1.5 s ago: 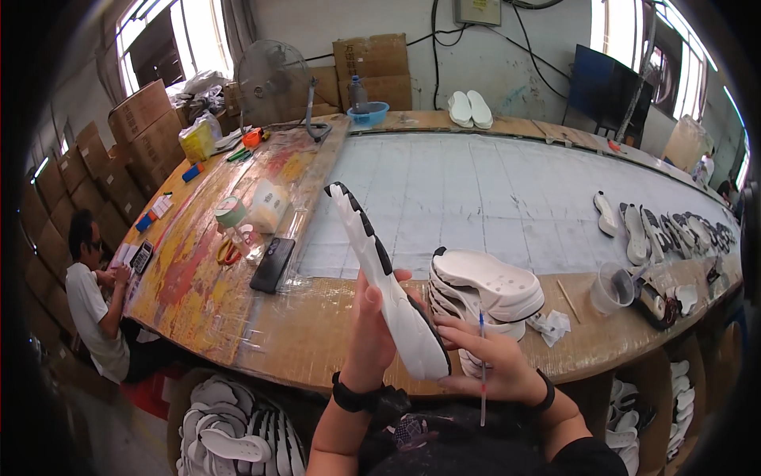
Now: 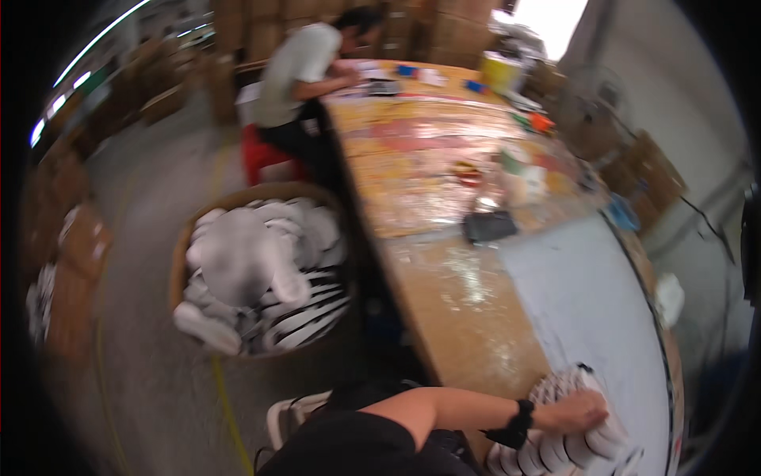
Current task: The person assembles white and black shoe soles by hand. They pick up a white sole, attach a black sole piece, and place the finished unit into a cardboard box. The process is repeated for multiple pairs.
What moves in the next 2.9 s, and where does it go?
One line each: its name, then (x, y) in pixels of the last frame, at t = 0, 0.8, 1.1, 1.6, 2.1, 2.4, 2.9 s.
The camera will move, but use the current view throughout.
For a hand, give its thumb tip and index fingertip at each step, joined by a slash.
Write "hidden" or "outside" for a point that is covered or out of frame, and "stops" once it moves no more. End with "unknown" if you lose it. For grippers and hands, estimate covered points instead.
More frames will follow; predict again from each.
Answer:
stack of white and black soles: (568, 433) (548, 372) (482, 284) (419, 199) (442, 207) stops
left hand: (604, 414)/(594, 416) (544, 333)/(558, 348) (470, 228)/(492, 250) (406, 140)/(429, 154) (433, 150)/(447, 168) (435, 153)/(448, 154) (367, 281)/(360, 258)
right hand: (569, 417)/(565, 408) (550, 342)/(540, 332) (481, 289)/(467, 281) (430, 208)/(425, 207) (465, 228)/(450, 232) (494, 196)/(484, 190) (502, 242)/(493, 234)

